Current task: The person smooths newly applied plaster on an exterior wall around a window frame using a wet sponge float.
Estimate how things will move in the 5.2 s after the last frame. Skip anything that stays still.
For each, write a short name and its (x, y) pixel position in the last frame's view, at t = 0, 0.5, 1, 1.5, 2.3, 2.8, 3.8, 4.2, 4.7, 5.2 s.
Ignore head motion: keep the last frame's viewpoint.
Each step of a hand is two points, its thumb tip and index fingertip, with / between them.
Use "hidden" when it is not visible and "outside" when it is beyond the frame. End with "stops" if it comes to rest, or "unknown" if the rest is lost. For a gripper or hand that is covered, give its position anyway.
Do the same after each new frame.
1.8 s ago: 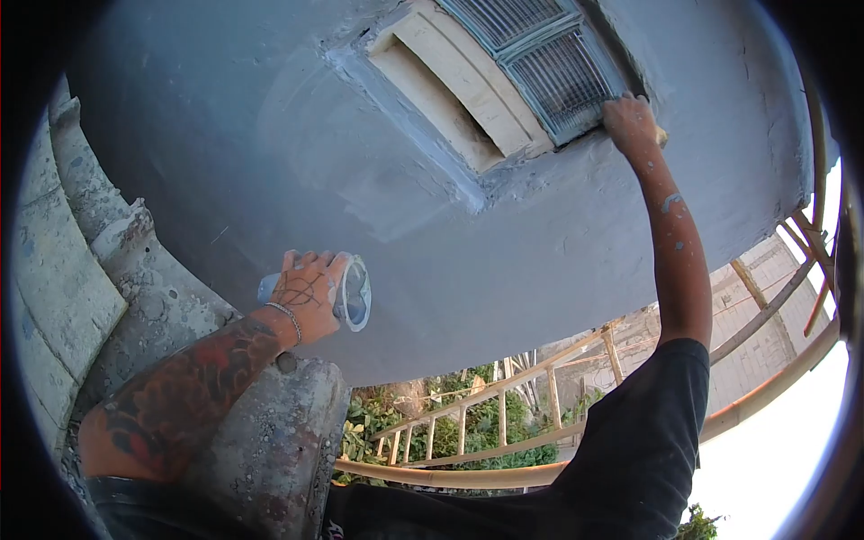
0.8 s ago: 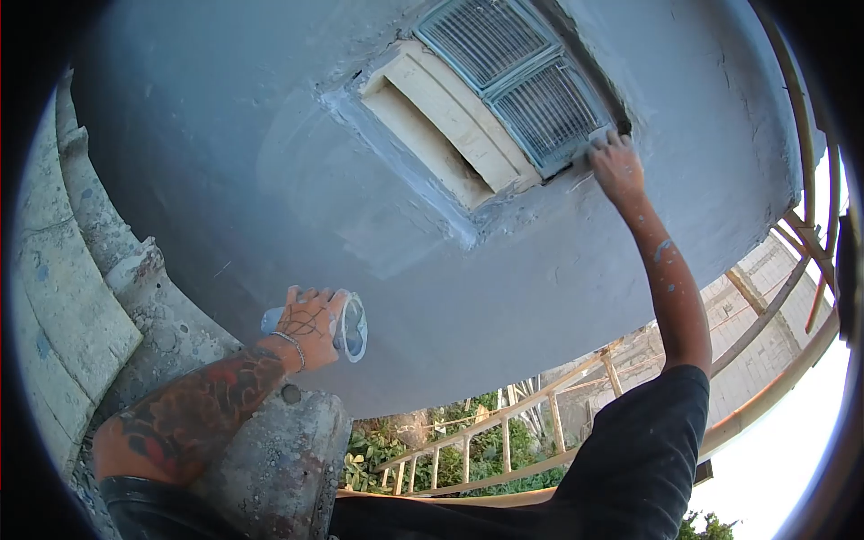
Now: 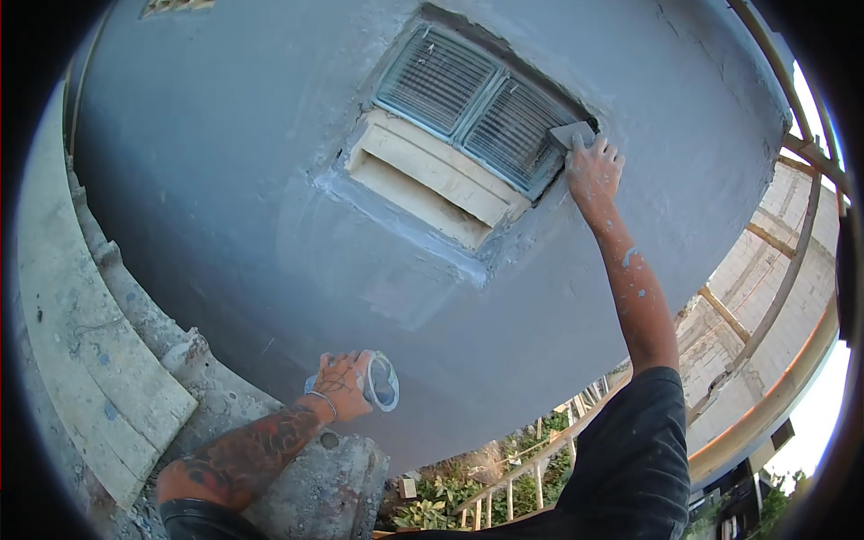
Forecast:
flat grey float with yellow sponge: (575, 138) (576, 141) (576, 137) (592, 138) (568, 230) (571, 155) (534, 210) (584, 139) (511, 256) (585, 140)
right hand: (573, 155)/(580, 139) (585, 145)/(584, 143) (584, 138)/(586, 140) (604, 157)/(600, 136) (566, 229)/(566, 210) (578, 146)/(575, 143) (502, 220)/(505, 220) (573, 138)/(577, 138) (488, 264)/(493, 263) (580, 141)/(584, 142)

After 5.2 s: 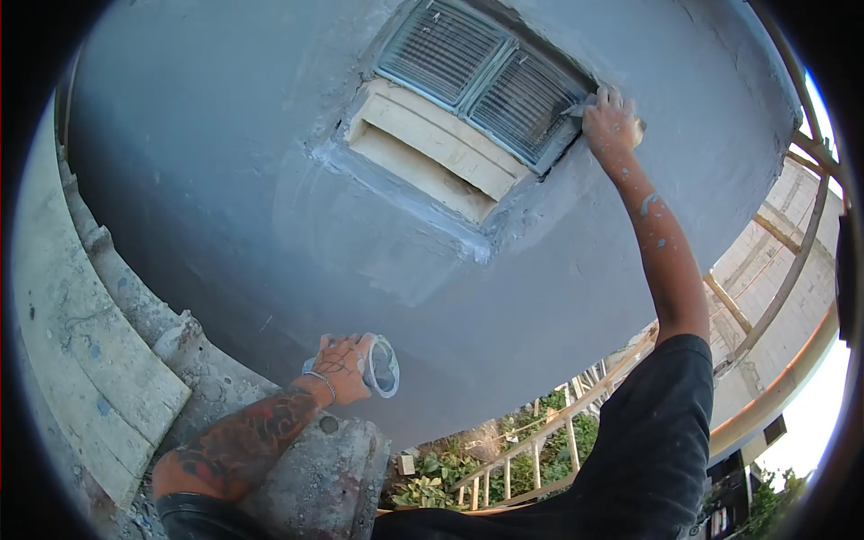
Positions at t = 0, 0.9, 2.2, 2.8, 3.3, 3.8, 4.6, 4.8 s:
clear plastic cup of plaster: (362, 367) (365, 365) (382, 363) (384, 368) (381, 369) (373, 366) stops
flat grey float with yellow sponge: (597, 116) (582, 112) (434, 400) (469, 426) (515, 443) (536, 374) (570, 108) (551, 130)
left hand: (365, 391)/(368, 342) (367, 390)/(367, 340) (382, 384)/(392, 345) (387, 387)/(396, 353) (378, 387)/(394, 351) (369, 390)/(379, 341) (367, 393)/(369, 338) (369, 394)/(368, 342)
right hand: (592, 116)/(596, 118) (580, 126)/(585, 127) (443, 410)/(455, 392) (466, 444)/(474, 441) (498, 448)/(510, 443) (519, 380)/(535, 371) (586, 122)/(586, 105) (567, 149)/(567, 135)

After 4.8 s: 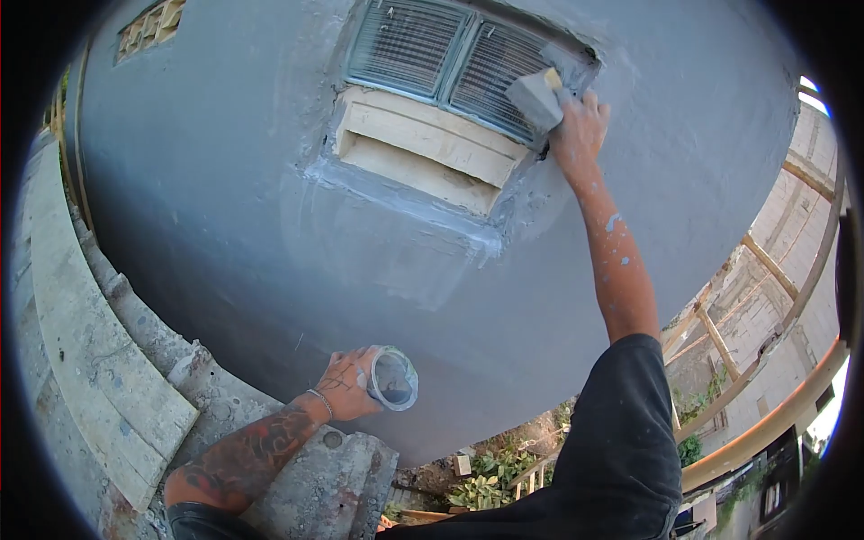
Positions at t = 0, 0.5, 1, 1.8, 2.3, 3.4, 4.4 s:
flat grey float with yellow sponge: (537, 99) (555, 69) (518, 128) (505, 57) (538, 77) (521, 84) (598, 144)
right hand: (559, 116)/(556, 101) (577, 82)/(575, 64) (540, 135)/(535, 109) (523, 47)/(507, 27) (560, 62)/(554, 54) (548, 100)/(545, 104) (591, 145)/(594, 139)

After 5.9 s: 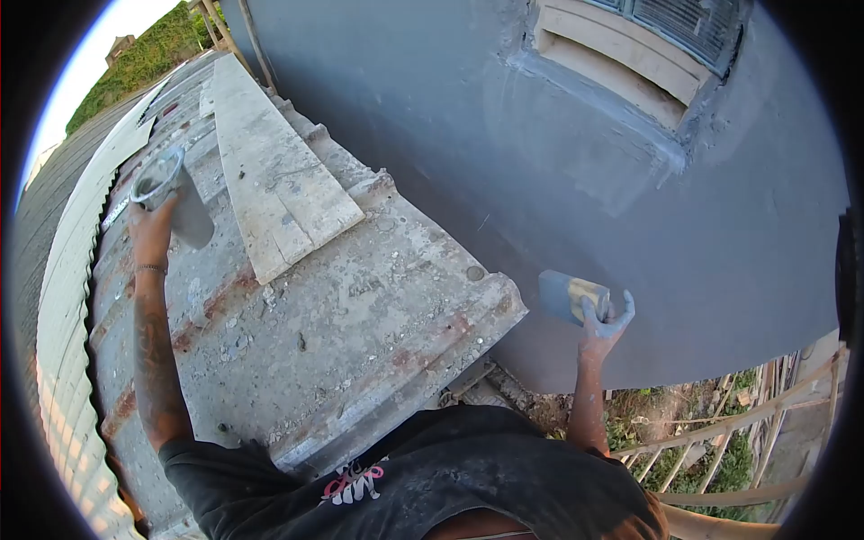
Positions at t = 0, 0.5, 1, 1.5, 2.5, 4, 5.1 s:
clear plastic cup of plaster: (174, 198) (186, 227) (190, 222) (190, 221) (193, 216) stops
flat grey float with yellow sponge: (574, 298) (570, 280) (667, 176) (650, 150) (609, 214) (621, 194) (511, 91)
left hand: (171, 194)/(154, 179) (189, 222)/(167, 212) (197, 223)/(179, 212) (198, 226)/(184, 218) (201, 225)/(181, 215) (205, 227)/(187, 216) (212, 228)/(193, 215)
right hand: (587, 299)/(623, 291) (596, 288)/(591, 284) (653, 196)/(659, 185) (638, 171)/(650, 142) (605, 227)/(611, 208) (599, 205)/(627, 184) (501, 110)/(511, 83)

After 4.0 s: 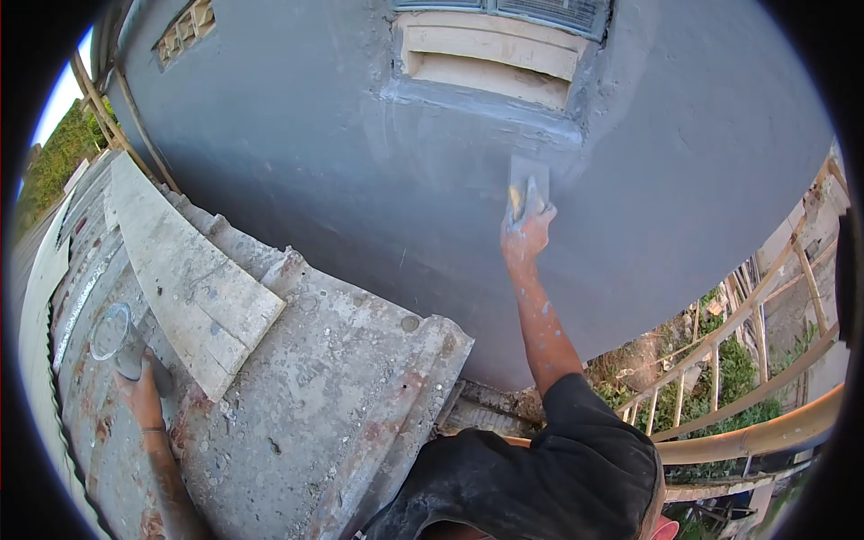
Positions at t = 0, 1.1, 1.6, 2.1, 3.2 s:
clear plastic cup of plaster: (127, 346) (125, 343) (123, 344) (127, 361) (155, 425)
flat grey float with yellow sponge: (527, 189) (391, 124) (381, 127) (485, 342) (543, 253)
left hand: (143, 356)/(123, 348) (150, 356)/(129, 347) (149, 357)/(127, 350) (131, 355)/(113, 356) (472, 348)/(415, 265)
right hand: (509, 208)/(529, 178) (386, 147)/(389, 116) (385, 138)/(381, 120) (483, 334)/(487, 341) (561, 288)/(539, 257)

